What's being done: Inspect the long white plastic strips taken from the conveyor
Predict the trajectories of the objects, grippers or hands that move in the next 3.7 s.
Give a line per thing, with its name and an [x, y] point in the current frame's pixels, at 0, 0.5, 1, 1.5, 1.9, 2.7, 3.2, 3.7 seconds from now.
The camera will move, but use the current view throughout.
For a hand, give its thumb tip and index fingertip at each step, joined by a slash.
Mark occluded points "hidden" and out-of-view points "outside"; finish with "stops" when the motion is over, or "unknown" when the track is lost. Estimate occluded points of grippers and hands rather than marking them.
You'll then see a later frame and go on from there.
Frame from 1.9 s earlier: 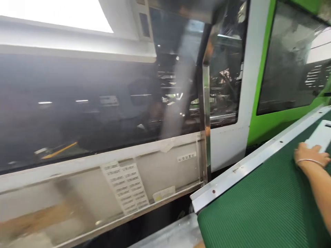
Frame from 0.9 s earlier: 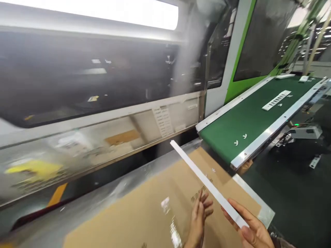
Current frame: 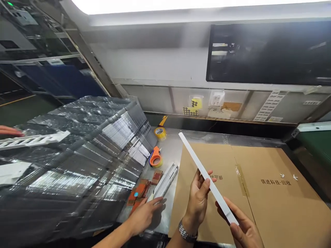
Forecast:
long white plastic strip: [208, 179] [206, 176] [214, 178] [212, 202] [192, 196] [177, 208] [178, 204] [191, 199]
left hand: [156, 195]/[163, 199] [194, 187]/[190, 179] [209, 198]/[212, 198] [211, 204]/[215, 195] [189, 203]/[191, 194] [174, 216]/[178, 205] [177, 195]/[180, 190] [152, 189]/[151, 186]
right hand: [233, 223]/[223, 199] [233, 209]/[222, 193] [260, 187]/[244, 182] [235, 164]/[227, 169] [205, 164]/[199, 158] [181, 182]/[180, 170] [173, 226]/[170, 214] [185, 217]/[186, 218]

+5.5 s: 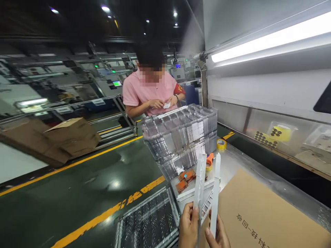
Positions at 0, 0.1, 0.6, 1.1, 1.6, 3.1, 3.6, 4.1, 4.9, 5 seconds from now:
long white plastic strip: hidden [207, 201] [224, 224] [211, 229] [210, 228] [213, 226] [214, 226] [214, 225] [217, 227] [222, 231]
long white plastic strip: [199, 193] [195, 195] [189, 200] [201, 222] [204, 224] [208, 222] [209, 222] [210, 222] [212, 223] [216, 226]
left hand: [197, 208]/[199, 208] [194, 208]/[196, 208] [189, 199]/[190, 200] [202, 225]/[203, 212] [204, 228]/[204, 214] [207, 236]/[206, 217] [209, 232]/[208, 216] [210, 231]/[209, 216] [209, 240]/[210, 219] [210, 242]/[212, 221]

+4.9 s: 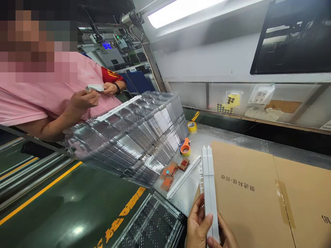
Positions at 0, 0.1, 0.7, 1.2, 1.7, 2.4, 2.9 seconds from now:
long white plastic strip: [213, 197] [216, 197] [224, 208] [239, 230] [239, 231] [234, 213] [224, 199]
long white plastic strip: [207, 197] [211, 197] [218, 206] [233, 224] [234, 226] [229, 210] [219, 196]
left hand: [210, 214]/[204, 195] [212, 215]/[207, 195] [220, 217]/[220, 201] [233, 244]/[229, 222] [237, 239]/[234, 223] [228, 223]/[226, 207] [219, 212]/[216, 195]
right hand: [212, 238]/[210, 209] [212, 240]/[211, 211] [239, 215]/[236, 204] [259, 189]/[256, 183] [255, 187]/[255, 186] [248, 171]/[247, 168] [231, 157]/[229, 154]

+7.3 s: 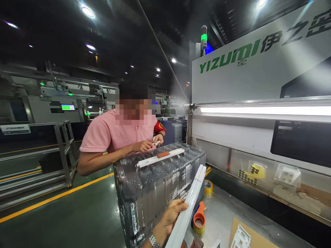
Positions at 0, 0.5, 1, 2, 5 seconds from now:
long white plastic strip: hidden [197, 214] outside outside outside
long white plastic strip: hidden [193, 211] outside outside outside
white slotted ladder-like plastic strip: [240, 239] [240, 239] outside outside outside

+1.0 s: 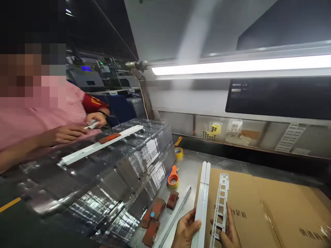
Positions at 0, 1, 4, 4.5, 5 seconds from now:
long white plastic strip: [204, 205] [237, 244] [226, 236] [216, 234] [216, 234]
long white plastic strip: [200, 205] [230, 241] [211, 235] [211, 232] [206, 229]
white slotted ladder-like plastic strip: [221, 210] [259, 222] [248, 229] [238, 227] [238, 241]
left hand: [199, 220]/[200, 207] outside outside/[210, 247] outside unknown
right hand: [219, 222]/[225, 204] [236, 225]/[231, 227] [225, 220]/[220, 216] [216, 215]/[217, 220] [223, 215]/[213, 225]

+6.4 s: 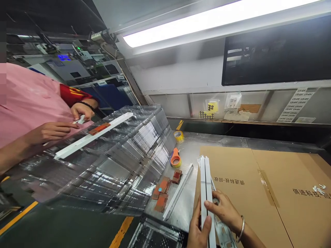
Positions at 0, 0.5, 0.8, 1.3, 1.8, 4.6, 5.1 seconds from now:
long white plastic strip: [209, 202] [209, 203] [208, 204] [208, 204] [209, 204] [110, 143] [110, 143]
long white plastic strip: [204, 202] [204, 203] [203, 204] [203, 204] [203, 204] [98, 145] [98, 145]
white slotted ladder-like plastic strip: [219, 214] [218, 215] [218, 216] [217, 215] [217, 215] hidden [136, 152]
left hand: [207, 215]/[202, 198] [207, 219]/[200, 200] [207, 218]/[200, 200] [208, 222]/[201, 200] [207, 225]/[200, 202] [27, 138]/[72, 134] [72, 206]/[85, 186]

